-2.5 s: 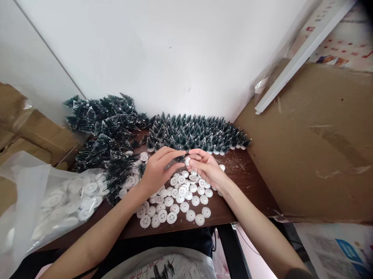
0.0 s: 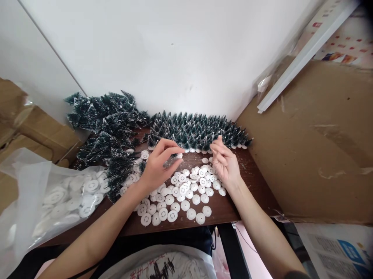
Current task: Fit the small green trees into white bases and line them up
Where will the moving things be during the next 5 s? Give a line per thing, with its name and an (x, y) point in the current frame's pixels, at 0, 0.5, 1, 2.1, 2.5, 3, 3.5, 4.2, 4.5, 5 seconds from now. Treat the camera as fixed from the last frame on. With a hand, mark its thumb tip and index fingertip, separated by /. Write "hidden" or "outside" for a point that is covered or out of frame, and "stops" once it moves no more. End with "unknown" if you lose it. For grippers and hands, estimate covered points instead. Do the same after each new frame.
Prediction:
small green tree: (171, 158) (173, 159) (176, 155) (184, 161) (185, 157) (191, 155) (239, 144) (238, 145) hidden hidden
round white base: (180, 156) (180, 157) (182, 157) hidden hidden (184, 158) (235, 147) (232, 149) hidden hidden
left hand: (181, 157)/(186, 152) (181, 158)/(188, 152) (183, 158)/(189, 146) (185, 163)/(192, 142) (186, 163)/(190, 140) (189, 164)/(191, 139) (187, 162)/(188, 136) (185, 160)/(187, 135) (167, 150)/(161, 123) (153, 153)/(155, 139)
right hand: (218, 141)/(222, 139) (241, 136)/(231, 152) (184, 165)/(182, 155) (182, 164)/(180, 159) (184, 161)/(182, 154) (188, 161)/(187, 153) (236, 147)/(237, 143) (232, 144)/(237, 143) (247, 140)/(245, 139) (201, 176)/(196, 169)

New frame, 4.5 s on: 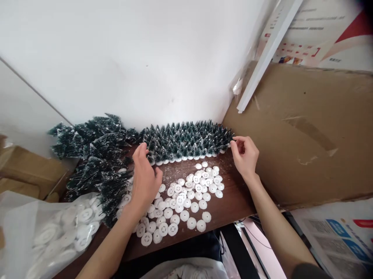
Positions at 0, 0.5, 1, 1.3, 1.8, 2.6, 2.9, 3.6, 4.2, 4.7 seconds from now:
small green tree: hidden hidden hidden hidden hidden hidden hidden (105, 175) (100, 174) (68, 174)
left hand: (159, 165)/(149, 141) (146, 170)/(147, 155) (141, 173)/(144, 161) (146, 174)/(145, 165) (144, 180)/(141, 170) (123, 173)/(122, 170) (107, 168)/(110, 159) (104, 175)/(114, 162) (105, 167)/(110, 164) (74, 163)/(78, 151)
right hand: (233, 142)/(231, 140) (197, 184)/(190, 177) (191, 184)/(187, 178) (193, 180)/(191, 180) (197, 182)/(188, 182) (199, 184)/(187, 179) (197, 181)/(189, 181) (197, 180)/(189, 181) (195, 181)/(190, 182) (195, 183)/(192, 182)

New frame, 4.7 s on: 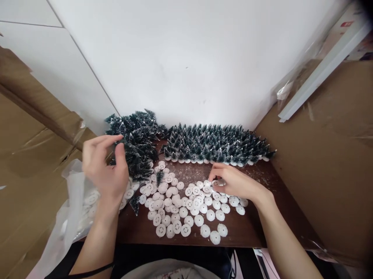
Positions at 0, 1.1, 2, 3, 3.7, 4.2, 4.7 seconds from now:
small green tree: (114, 153) (185, 159) (193, 156) stops
left hand: (119, 145)/(123, 136) (189, 160)/(196, 157) (189, 154)/(184, 144) (190, 156)/(187, 148) (191, 158)/(193, 152) (192, 160)/(194, 153) (200, 169)/(194, 144)
right hand: (215, 187)/(211, 185) (217, 178)/(211, 176) (205, 163)/(206, 155) (205, 160)/(201, 156) (203, 162)/(200, 158) stops

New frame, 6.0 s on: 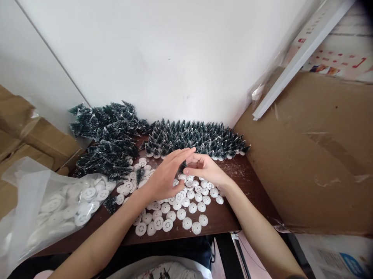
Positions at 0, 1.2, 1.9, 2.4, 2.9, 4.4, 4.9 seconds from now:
small green tree: (182, 167) (247, 147) (243, 152) (243, 151) (245, 152) hidden hidden
round white base: (181, 176) (243, 153) (239, 158) (238, 157) (241, 158) hidden hidden
left hand: (183, 175)/(195, 151) (189, 177)/(189, 149) (190, 176)/(192, 151) (190, 176)/(194, 151) (184, 169)/(191, 150) (134, 152)/(132, 144) (130, 139)/(130, 139)
right hand: (183, 172)/(183, 166) (244, 149)/(250, 148) (238, 157)/(241, 153) (240, 158)/(242, 153) (240, 157)/(242, 151) (205, 167)/(201, 168) (205, 168)/(203, 169)

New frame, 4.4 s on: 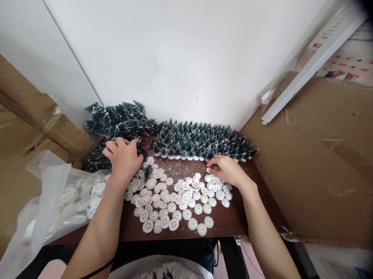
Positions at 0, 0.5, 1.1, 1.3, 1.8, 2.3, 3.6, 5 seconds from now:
small green tree: hidden (132, 141) (129, 136) (130, 136) (149, 143) (153, 144) (163, 149) (163, 149)
left hand: (143, 150)/(141, 142) (140, 137)/(140, 137) (136, 130)/(142, 128) (136, 130)/(143, 128) (155, 138)/(161, 136) (160, 141)/(167, 140) (169, 148)/(174, 148) (170, 148)/(174, 148)

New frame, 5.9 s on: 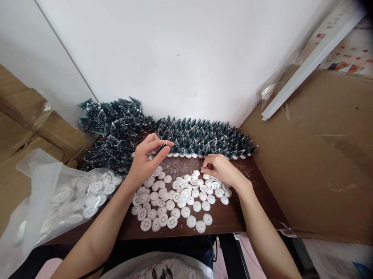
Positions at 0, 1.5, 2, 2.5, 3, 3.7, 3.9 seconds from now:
small green tree: (163, 147) (183, 154) stops
round white base: (205, 170) (193, 158) stops
left hand: (168, 147)/(175, 144) (180, 154)/(184, 151) (182, 156)/(186, 155) stops
right hand: (203, 171)/(204, 172) (195, 157)/(195, 153) stops

